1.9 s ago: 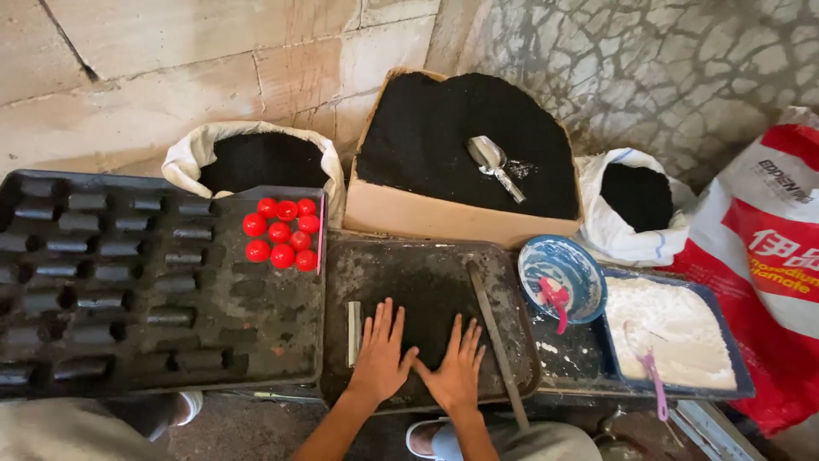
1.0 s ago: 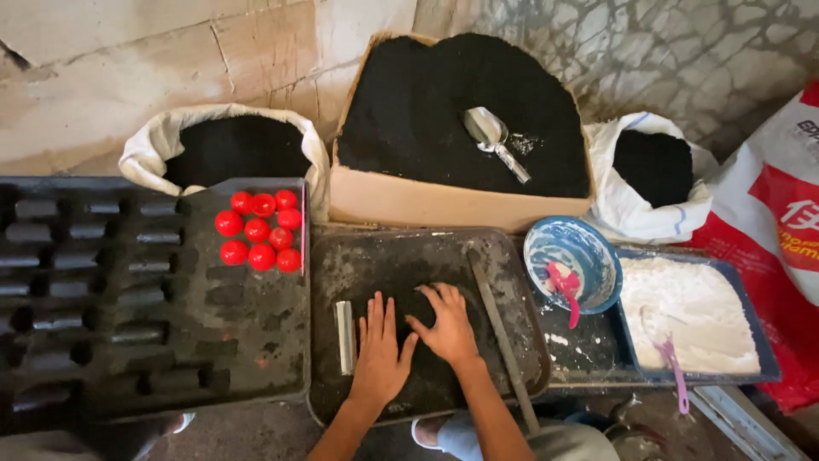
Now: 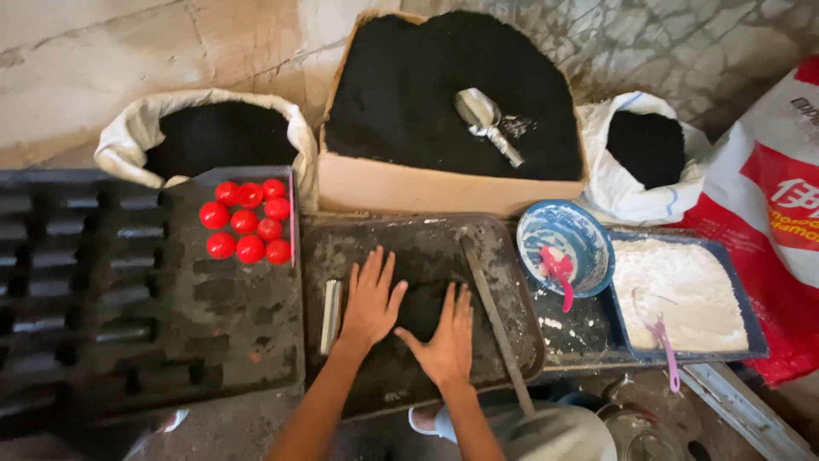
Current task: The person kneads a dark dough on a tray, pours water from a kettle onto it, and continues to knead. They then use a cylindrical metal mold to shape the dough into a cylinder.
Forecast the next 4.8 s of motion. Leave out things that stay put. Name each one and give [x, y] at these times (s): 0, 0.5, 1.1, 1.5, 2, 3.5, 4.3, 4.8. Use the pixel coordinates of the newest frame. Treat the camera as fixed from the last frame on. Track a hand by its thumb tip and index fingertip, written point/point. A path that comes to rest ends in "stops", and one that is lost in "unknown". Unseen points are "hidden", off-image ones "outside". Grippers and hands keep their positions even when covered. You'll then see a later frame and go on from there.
dark charcoal dough: [420, 311] [409, 290] [409, 296] [410, 295] [403, 284] [413, 297] [407, 301] [406, 296]
left hand: [405, 286]/[393, 253] [407, 283]/[412, 267] [409, 285]/[407, 272] [404, 312]/[378, 283] [405, 291]/[397, 271] [414, 272]/[423, 282] [417, 274]/[421, 282] [401, 274]/[409, 257]
right hand: [396, 328]/[452, 283] [392, 307]/[417, 264] [408, 316]/[414, 274] [414, 259]/[415, 240] [404, 274]/[399, 275] [421, 296]/[429, 280] [389, 324]/[424, 280] [390, 319]/[400, 267]

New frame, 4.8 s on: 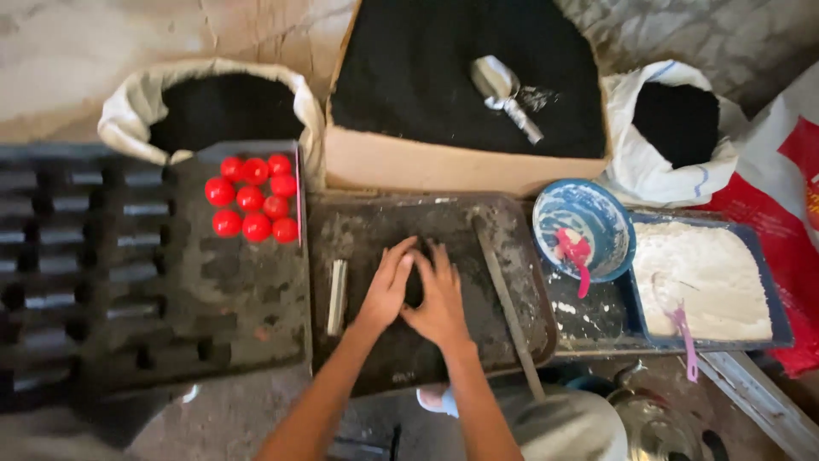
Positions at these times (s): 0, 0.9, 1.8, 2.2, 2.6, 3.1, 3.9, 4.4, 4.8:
dark charcoal dough: [415, 279] [416, 279] [413, 266] [402, 267] [406, 275] [411, 275] [416, 276] stops
left hand: [409, 257]/[417, 239] [409, 265]/[408, 243] [406, 264]/[409, 244] [403, 266]/[405, 245] [400, 278]/[402, 256] [403, 280]/[404, 259] [409, 268]/[411, 252] stops
right hand: [397, 302]/[409, 250] [406, 287]/[406, 253] [413, 269]/[413, 247] [397, 282]/[398, 261] [397, 291]/[406, 272] [400, 298]/[408, 276] [399, 298]/[406, 271] [416, 285]/[417, 270] [416, 289]/[412, 276]

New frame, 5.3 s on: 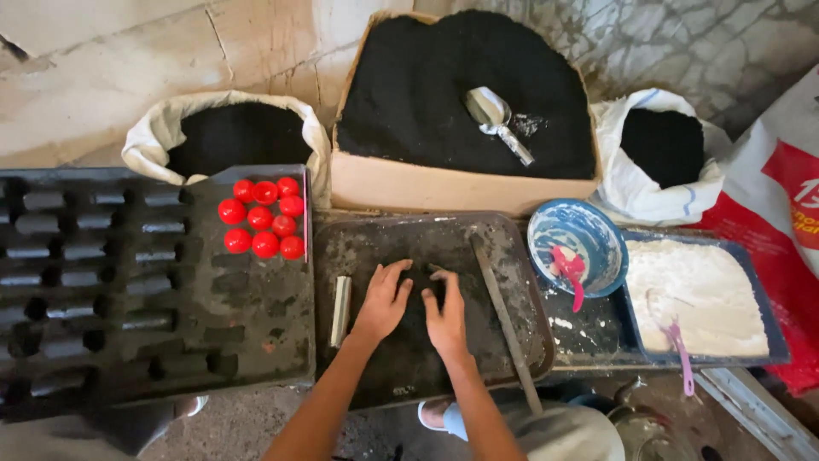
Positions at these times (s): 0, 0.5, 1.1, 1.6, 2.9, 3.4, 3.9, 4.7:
steel kettle with black handle: [650, 443] [650, 443] [650, 443] outside hidden [710, 447] [531, 392] [493, 394]
left hand: [408, 279]/[413, 262] [409, 286]/[419, 272] [413, 280]/[417, 272] [414, 284]/[419, 274] [409, 282]/[415, 270] [389, 291]/[400, 275] [352, 316]/[364, 296] [346, 325]/[358, 302]
right hand: [429, 288]/[428, 278] [420, 276]/[425, 269] [679, 391]/[695, 386] outside unknown

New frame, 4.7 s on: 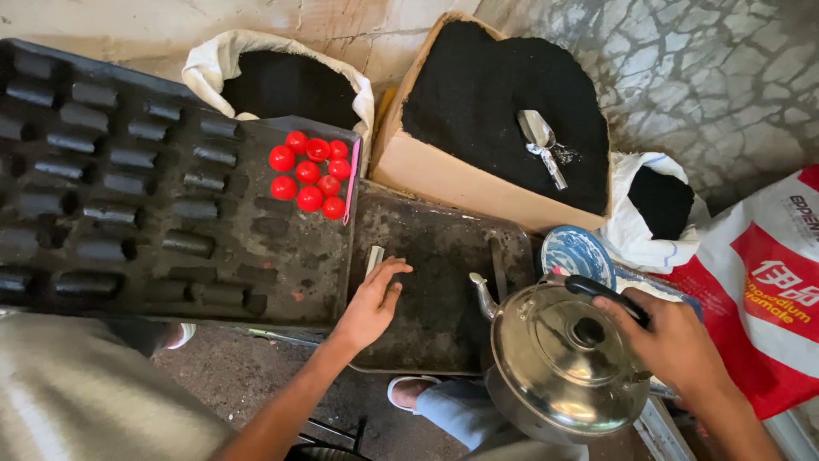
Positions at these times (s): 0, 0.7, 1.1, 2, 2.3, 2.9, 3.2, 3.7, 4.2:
steel kettle with black handle: [566, 362] [550, 356] [546, 354] [541, 346] [541, 347] [542, 348] [549, 351] stops
left hand: [397, 288]/[413, 270] [393, 282]/[406, 266] [392, 285]/[404, 270] [420, 282]/[424, 256] [416, 275]/[417, 252] stops
right hand: [599, 304]/[609, 296] [574, 287]/[601, 274] [560, 279]/[587, 272] [538, 266]/[566, 258] [536, 267]/[563, 258] [544, 267]/[573, 258] [546, 269]/[576, 259] [547, 268]/[579, 292] [548, 268]/[575, 260]

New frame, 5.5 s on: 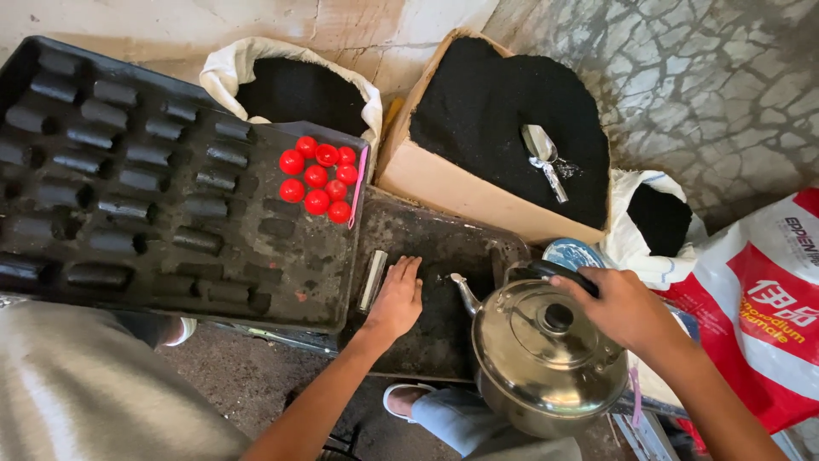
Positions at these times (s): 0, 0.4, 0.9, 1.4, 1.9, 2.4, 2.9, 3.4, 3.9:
steel kettle with black handle: [549, 356] [568, 362] outside outside outside outside outside outside outside
right hand: [553, 279]/[579, 273] [609, 303]/[616, 303] unknown

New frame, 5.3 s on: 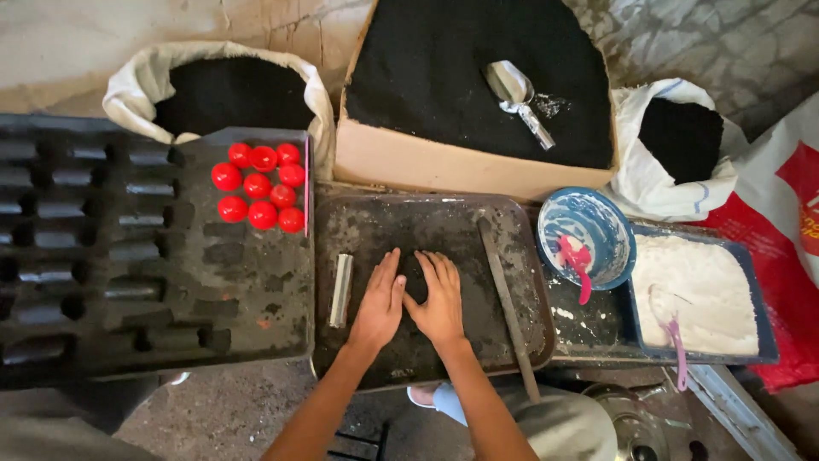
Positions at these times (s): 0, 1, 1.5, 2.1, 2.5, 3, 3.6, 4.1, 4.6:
dark charcoal dough: [411, 274] [436, 277] [422, 271] [418, 265] [419, 275] [404, 277] [413, 270] [414, 273] [405, 262]
left hand: [400, 278]/[397, 250] [408, 256]/[405, 230] [414, 256]/[416, 238] [414, 257]/[420, 243] [410, 269]/[413, 242] [400, 279]/[398, 263] [408, 257]/[402, 235] [406, 271]/[410, 251] [398, 270]/[405, 244]
right hand: [400, 288]/[415, 251] [459, 273]/[474, 246] [407, 297]/[420, 250] [417, 275]/[418, 261] [407, 306]/[418, 248] [405, 286]/[407, 260] [405, 305]/[415, 252] [408, 291]/[420, 251] [411, 283]/[413, 259]

